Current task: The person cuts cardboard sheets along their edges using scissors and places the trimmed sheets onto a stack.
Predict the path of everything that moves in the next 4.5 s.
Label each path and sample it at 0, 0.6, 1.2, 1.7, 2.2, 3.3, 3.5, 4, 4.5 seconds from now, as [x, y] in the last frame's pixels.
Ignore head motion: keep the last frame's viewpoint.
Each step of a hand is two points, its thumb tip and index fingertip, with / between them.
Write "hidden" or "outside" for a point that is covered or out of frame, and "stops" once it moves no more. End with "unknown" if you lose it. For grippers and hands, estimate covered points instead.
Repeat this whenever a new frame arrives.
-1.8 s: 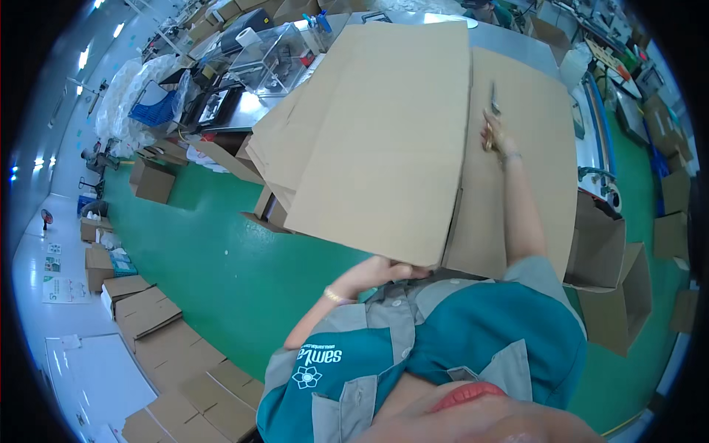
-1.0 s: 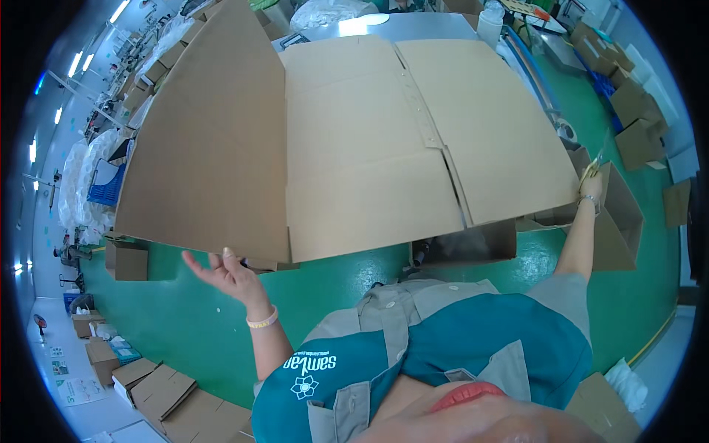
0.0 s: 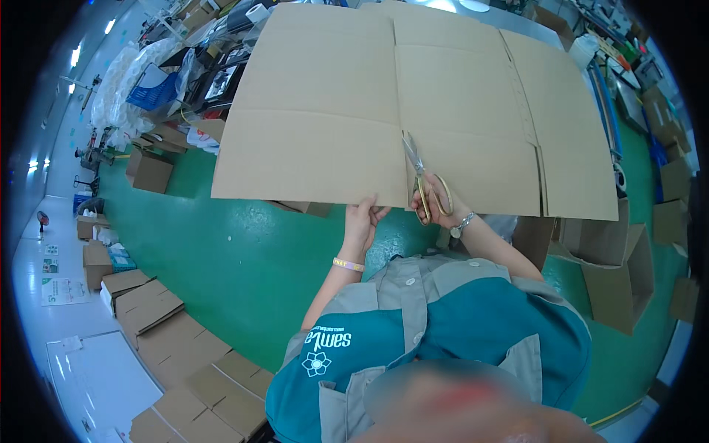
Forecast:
gold-handled scissors: [422, 175] [414, 165] [407, 149] [408, 134] [407, 119] [412, 93] [406, 82] [410, 75] [404, 67]
left hand: [371, 194]/[377, 187] [363, 190]/[370, 187] [375, 186]/[383, 185] [377, 187]/[386, 185] [376, 188]/[385, 186] [387, 187]/[394, 184] [384, 188]/[390, 184] [390, 187]/[396, 185] [391, 190]/[397, 186]
right hand: [428, 170]/[417, 199] [418, 156]/[405, 186] [404, 143]/[391, 162] [402, 131]/[389, 138] [403, 105]/[384, 118] [405, 81]/[393, 90] [398, 72]/[384, 89] [406, 59]/[389, 71] [403, 53]/[387, 62]

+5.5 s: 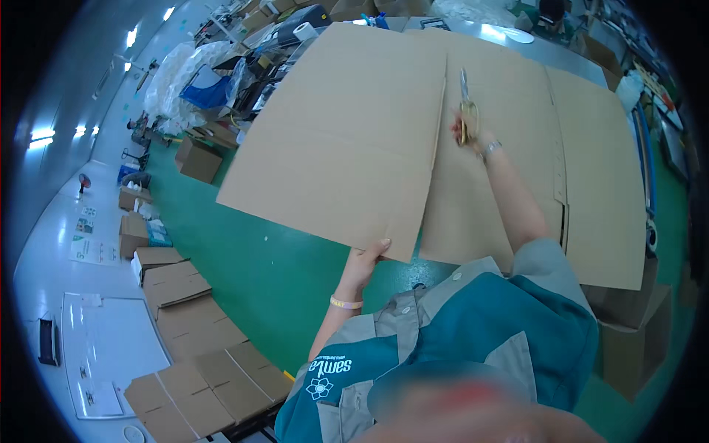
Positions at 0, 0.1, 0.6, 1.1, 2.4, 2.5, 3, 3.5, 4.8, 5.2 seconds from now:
gold-handled scissors: [465, 107] [487, 155] [503, 270] [516, 270] [546, 250] [548, 248] [542, 264] [664, 312] [463, 194] [465, 191]
large creased cardboard sheet: [537, 161] [537, 161] [548, 170] [545, 168] [549, 158] [548, 156] [516, 153] [517, 163] [499, 175] [497, 175]
wide cardboard panel: [343, 138] [342, 131] [305, 106] [317, 96] [381, 171] [381, 171] [381, 171] [381, 171] hidden hidden
left hand: [388, 241]/[391, 229] [379, 241]/[378, 225] [343, 216]/[343, 200] [358, 212]/[361, 205] [490, 199]/[497, 209] [487, 197]/[494, 204] [409, 193]/[418, 197] [358, 195]/[364, 194] [423, 229]/[432, 225] [427, 236]/[436, 236]
right hand: [455, 110]/[453, 122] [474, 170]/[472, 175] [486, 262]/[482, 259] [505, 254]/[505, 253] [554, 265]/[566, 259] [556, 262]/[567, 256] [542, 273]/[560, 267] [662, 294]/[664, 301] [461, 180]/[439, 190] [458, 177]/[446, 190]

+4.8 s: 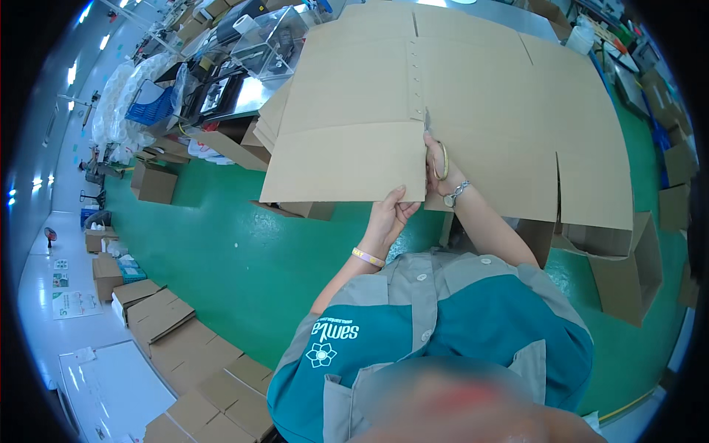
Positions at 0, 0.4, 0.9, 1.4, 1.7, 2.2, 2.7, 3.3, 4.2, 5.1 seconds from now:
gold-handled scissors: [433, 146] [434, 144] [437, 127] [437, 112] [438, 101] [442, 91] [437, 80] [439, 70] [498, 118] [542, 234]
large creased cardboard sheet: [465, 122] [463, 123] [468, 120] [468, 115] [469, 113] [471, 113] [460, 112] [464, 111] [532, 127] [500, 132]
left hand: [400, 186]/[409, 181] [406, 194]/[415, 192] [410, 194]/[420, 192] [412, 191]/[423, 190] [416, 193]/[427, 190] [421, 196]/[432, 192] [423, 205]/[432, 201] [424, 206]/[433, 201] [399, 189]/[409, 196] [330, 151]/[341, 147]
right hand: [428, 132]/[407, 147] [425, 131]/[414, 146] [431, 112]/[424, 133] [428, 98]/[424, 116] [428, 89]/[420, 102] [431, 82]/[428, 88] [429, 60]/[415, 77] [430, 51]/[422, 61] [486, 126]/[487, 132] [522, 232]/[525, 235]

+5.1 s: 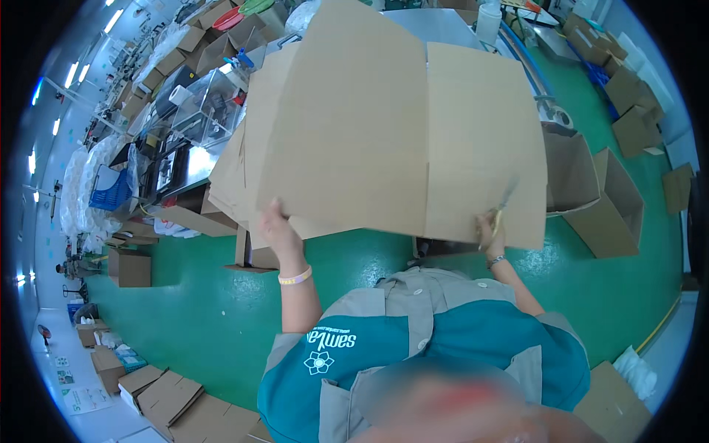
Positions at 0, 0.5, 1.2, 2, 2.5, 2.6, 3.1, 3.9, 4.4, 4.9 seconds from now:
gold-handled scissors: [501, 210] [443, 209] [439, 186] [439, 158] [434, 148] [433, 138] [430, 124] [431, 111] [417, 103] [423, 92]
large creased cardboard sheet: [427, 133] [415, 148] [420, 145] [421, 140] [413, 136] [413, 136] [413, 130] [417, 126] [408, 127] [417, 119]
left hand: [273, 200]/[283, 194] [393, 229]/[403, 228] [407, 226]/[418, 224] [410, 223]/[423, 222] [407, 222]/[420, 223] [406, 222]/[419, 222] [406, 222]/[418, 223] [411, 220]/[422, 220] [407, 224]/[416, 223] [413, 225]/[422, 226]
right hand: [480, 217]/[484, 218] [445, 205]/[440, 227] [435, 176]/[417, 189] [432, 145]/[420, 159] [429, 136]/[425, 155] [430, 124]/[425, 148] [426, 111]/[420, 131] [423, 97]/[414, 108] [409, 89]/[404, 99] [415, 77]/[409, 92]

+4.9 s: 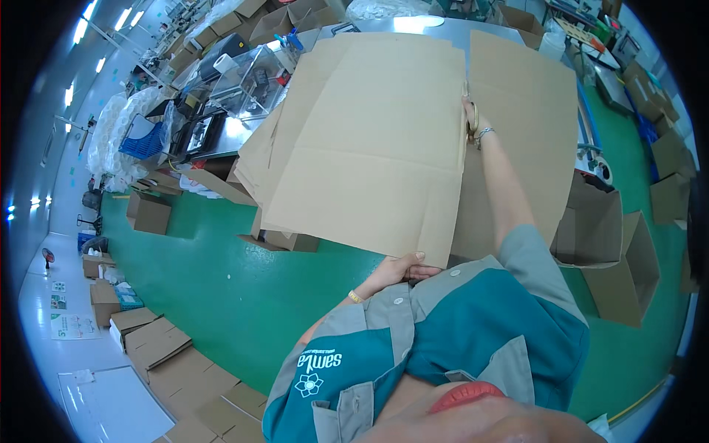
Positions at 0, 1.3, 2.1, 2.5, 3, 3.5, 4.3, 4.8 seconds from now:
gold-handled scissors: [470, 113] [492, 118] [546, 194] [447, 143] [418, 144] [462, 186] [534, 179] [529, 177]
large creased cardboard sheet: [454, 144] [513, 176] [432, 155] [353, 157] [336, 156] [259, 150] [378, 115] [412, 117]
narrow cardboard panel: hidden [352, 143] [352, 143] [344, 165] [331, 200] [317, 243] [298, 226] [339, 158]
left hand: [422, 252]/[431, 255] [434, 244]/[442, 247] [366, 234]/[376, 237] [312, 235]/[319, 234] [305, 220]/[313, 213] [251, 213]/[246, 201] [262, 137]/[263, 138] [346, 86]/[352, 87]
right hand: [465, 96]/[456, 109] [480, 113]/[480, 124] [530, 182]/[536, 183] [433, 149]/[437, 151] [406, 156]/[410, 159] [449, 189]/[454, 194] [542, 162]/[531, 165] [516, 177]/[521, 184]

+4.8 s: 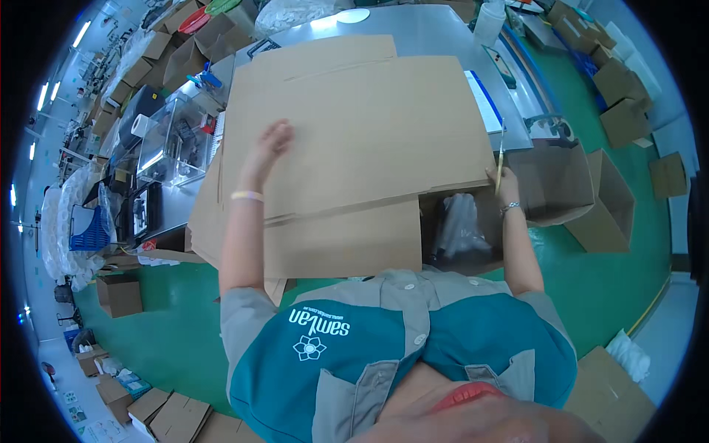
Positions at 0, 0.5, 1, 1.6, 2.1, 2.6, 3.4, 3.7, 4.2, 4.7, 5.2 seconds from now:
gold-handled scissors: [500, 164] [486, 204] [453, 256] [446, 250] [454, 226] [457, 229] [447, 232] [448, 230] [446, 230] stops
large creased cardboard sheet: [360, 133] [346, 145] [358, 155] [351, 148] [358, 127] [365, 140] [357, 152] [356, 152] [357, 151] [356, 154] [355, 159]
left hand: [281, 126]/[287, 123] [387, 210]/[401, 212] [375, 206]/[387, 205] [368, 214]/[378, 205] [376, 167]/[384, 171] [376, 185]/[383, 181] [371, 201]/[379, 197] [371, 201]/[379, 197] [371, 202]/[378, 199] [405, 205]/[413, 205] [412, 212]/[418, 211]
right hand: [488, 168]/[492, 172] [477, 223]/[487, 224] [443, 267]/[447, 270] [439, 264]/[443, 267] [455, 233]/[444, 243] [455, 238]/[446, 245] [444, 239]/[438, 248] [444, 238]/[436, 246] [443, 234]/[439, 253] [433, 244]/[437, 260] [436, 238]/[437, 257]

